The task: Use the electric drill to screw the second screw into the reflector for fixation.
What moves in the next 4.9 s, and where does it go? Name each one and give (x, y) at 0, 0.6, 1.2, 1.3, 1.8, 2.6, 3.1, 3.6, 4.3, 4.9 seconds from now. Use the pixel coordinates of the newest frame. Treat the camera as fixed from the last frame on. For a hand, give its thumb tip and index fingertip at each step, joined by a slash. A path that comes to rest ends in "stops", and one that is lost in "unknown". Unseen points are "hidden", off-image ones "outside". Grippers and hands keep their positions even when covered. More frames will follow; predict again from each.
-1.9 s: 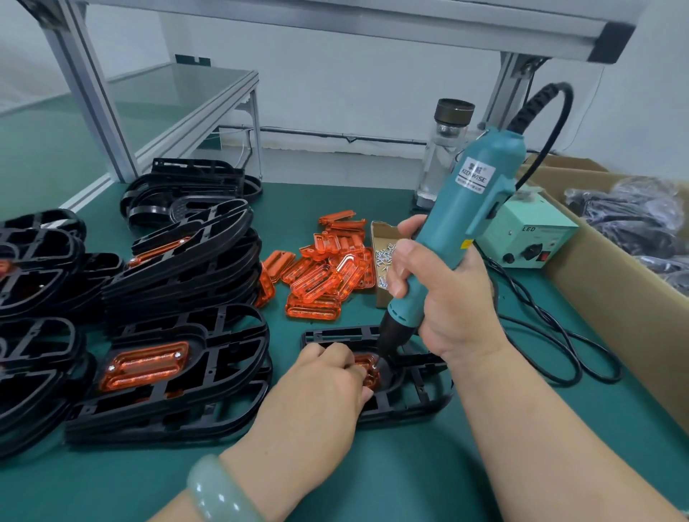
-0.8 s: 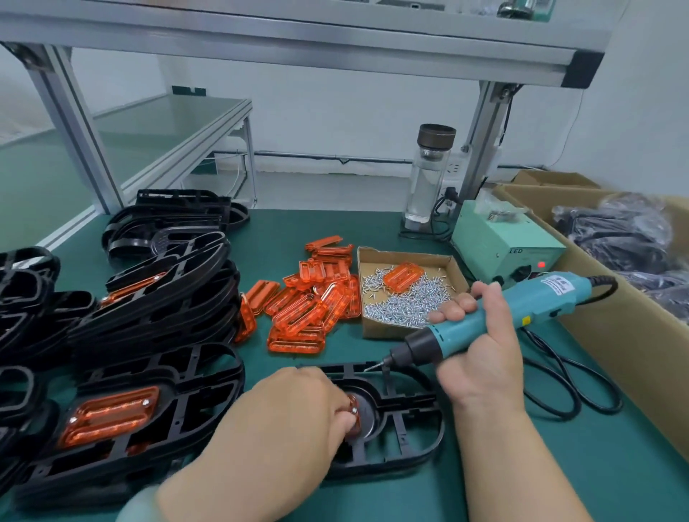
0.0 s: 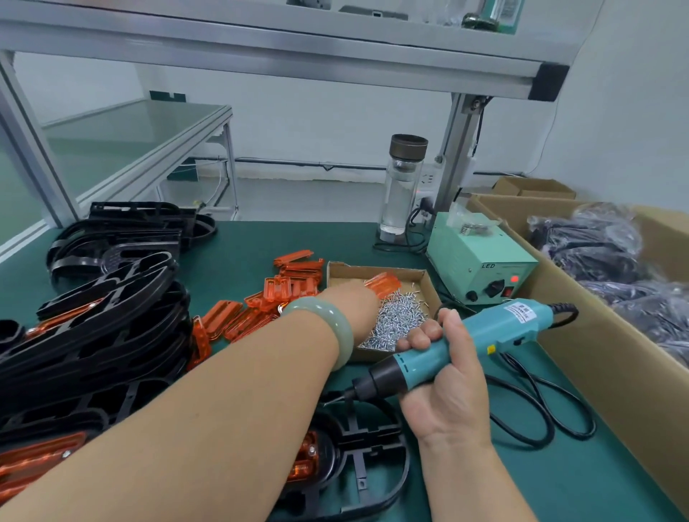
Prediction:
teal electric screwdriver: (458, 347) (454, 344) (455, 346) (455, 346) (460, 347) (450, 363) stops
small silver screw: hidden hidden hidden hidden hidden (296, 412) (307, 408) (309, 408) (312, 408) (314, 405)
left hand: (354, 315)/(365, 310) (361, 303)/(376, 305) (366, 297)/(368, 294) (369, 301)/(367, 293) (370, 289)/(365, 289) (284, 409)/(294, 395) (305, 407)/(319, 398) (303, 405)/(317, 398) (302, 397)/(315, 407) (303, 393)/(317, 419)
right hand: (442, 306)/(444, 315) (437, 308)/(437, 314) (439, 311)/(440, 316) (438, 311)/(440, 314) (441, 309)/(444, 317) (453, 320)/(444, 328) (460, 320)/(448, 326) (455, 321)/(449, 326) (452, 320)/(448, 325) (447, 320)/(446, 327)

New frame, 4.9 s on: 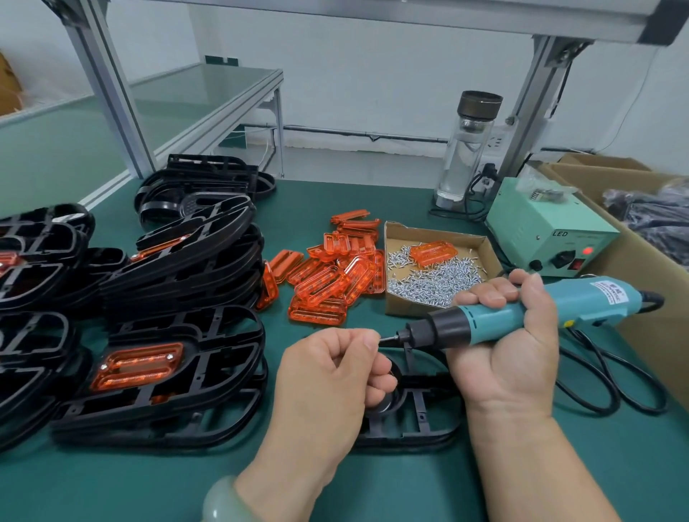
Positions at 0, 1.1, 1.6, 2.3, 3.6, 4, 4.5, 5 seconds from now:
teal electric screwdriver: (524, 314) (527, 314) (525, 317) (537, 331) (542, 324) (553, 328) stops
small silver screw: (381, 340) (388, 340) (386, 339) (385, 352) (368, 355) (370, 360) stops
left hand: (371, 329)/(383, 352) (376, 340)/(391, 343) (380, 341)/(388, 336) (384, 353)/(394, 347) (361, 354)/(372, 356) (363, 354)/(374, 368) (362, 358)/(367, 337) (365, 367)/(372, 360)
right hand: (522, 273)/(519, 280) (525, 273)/(522, 278) (530, 278)/(526, 281) (545, 279)/(536, 281) (523, 270)/(525, 294) (526, 272)/(534, 293) (530, 274)/(537, 299) (537, 273)/(542, 300)

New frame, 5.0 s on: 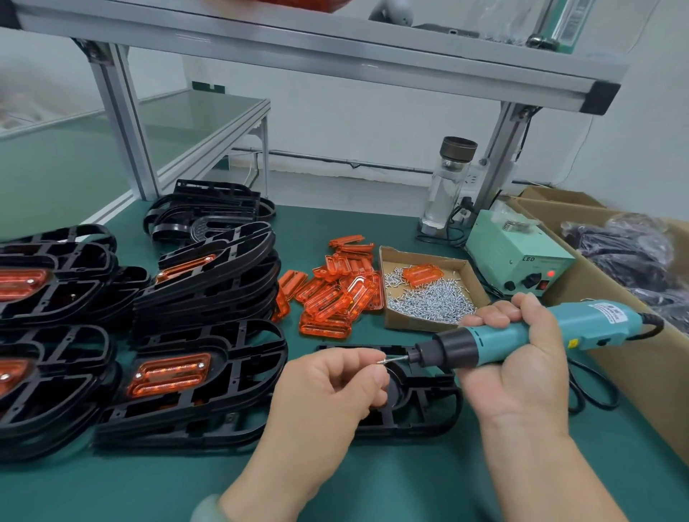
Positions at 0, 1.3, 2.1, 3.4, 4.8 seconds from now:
teal electric screwdriver: (530, 335) (491, 293) (482, 290) (425, 258) (436, 267)
small silver screw: (383, 362) (359, 384) (360, 392) (353, 397) (354, 398)
left hand: (383, 367)/(389, 360) (383, 410)/(366, 360) (386, 411)/(367, 358) (374, 394)/(367, 368) (375, 395)/(357, 386)
right hand: (515, 290)/(520, 311) (438, 273)/(453, 276) (425, 280)/(440, 277) (369, 280)/(377, 265) (373, 289)/(385, 289)

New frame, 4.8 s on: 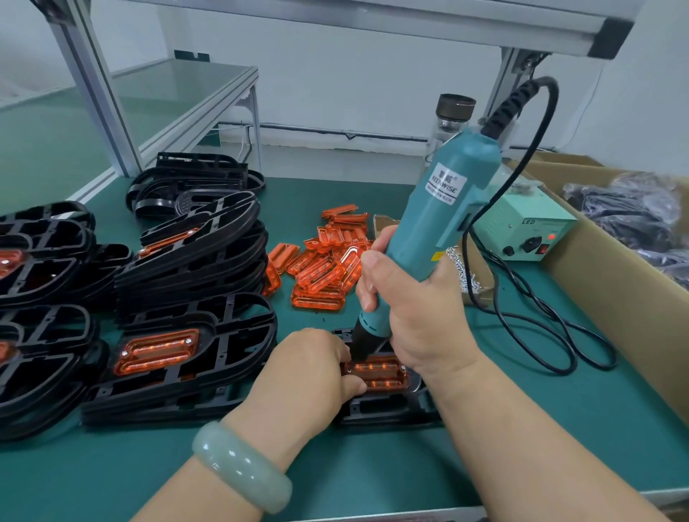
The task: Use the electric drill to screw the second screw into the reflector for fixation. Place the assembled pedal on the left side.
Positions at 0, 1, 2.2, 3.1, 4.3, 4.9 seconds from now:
teal electric screwdriver: (427, 228) (424, 232) (435, 213) hidden (494, 297) (476, 301)
black pedal with orange reflector: (382, 377) (385, 378) (382, 377) hidden (195, 324) (183, 318)
left hand: (369, 364)/(351, 356) (369, 365)/(355, 344) (366, 368)/(356, 334) unknown
right hand: (361, 255)/(373, 254) (367, 247)/(372, 240) (375, 232)/(386, 219) unknown

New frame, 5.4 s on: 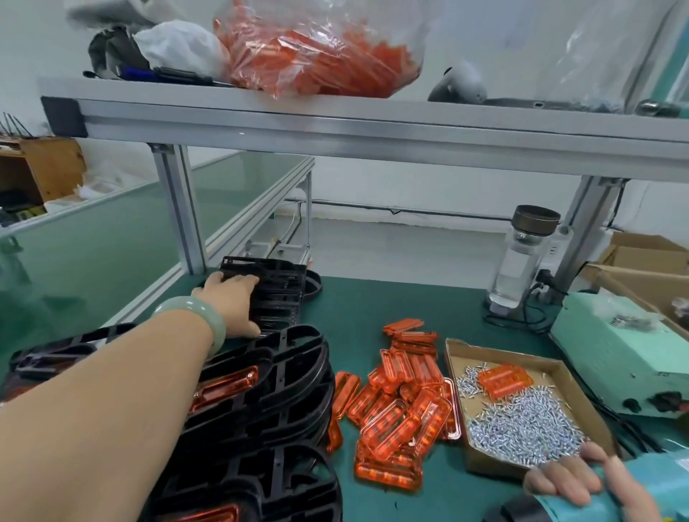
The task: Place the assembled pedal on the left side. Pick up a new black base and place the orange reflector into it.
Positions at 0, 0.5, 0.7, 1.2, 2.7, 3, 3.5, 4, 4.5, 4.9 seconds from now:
black plastic pedal base: hidden hidden hidden (556, 452) outside stops
orange reflector: hidden hidden hidden hidden hidden hidden (498, 433) (504, 505) outside outside

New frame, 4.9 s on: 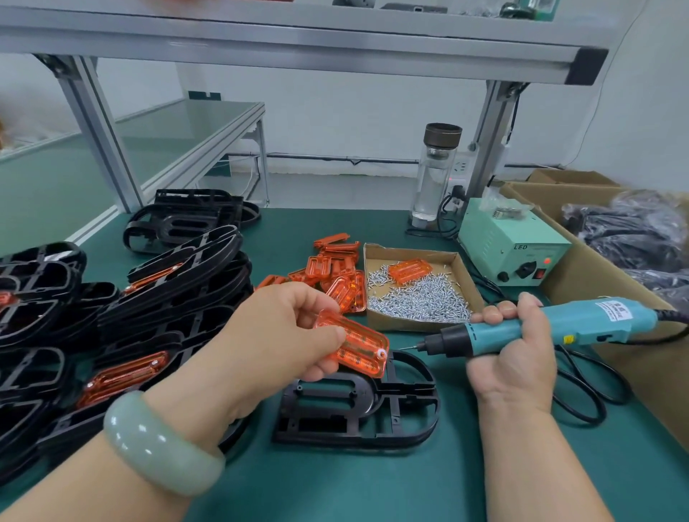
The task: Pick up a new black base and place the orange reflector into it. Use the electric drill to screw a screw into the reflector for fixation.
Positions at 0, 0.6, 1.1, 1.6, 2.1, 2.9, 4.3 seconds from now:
teal electric screwdriver: (544, 327) (544, 327) (544, 328) (544, 327) (544, 327) (546, 327) (526, 320)
black plastic pedal base: (356, 400) (356, 400) (356, 400) (356, 400) (356, 400) (369, 394) (368, 394)
orange reflector: (352, 344) (350, 339) (355, 335) (322, 370) (335, 393) (351, 390) (343, 391)
left hand: (339, 330)/(340, 312) (334, 340)/(333, 316) (330, 331)/(341, 304) (352, 337)/(351, 341) (358, 367)/(358, 361) (323, 374)/(336, 374) (390, 274)/(394, 283)
right hand: (516, 291)/(525, 301) (516, 291)/(524, 302) (516, 290)/(523, 302) (513, 290)/(521, 302) (513, 290)/(521, 302) (515, 289)/(521, 301) (507, 285)/(511, 296)

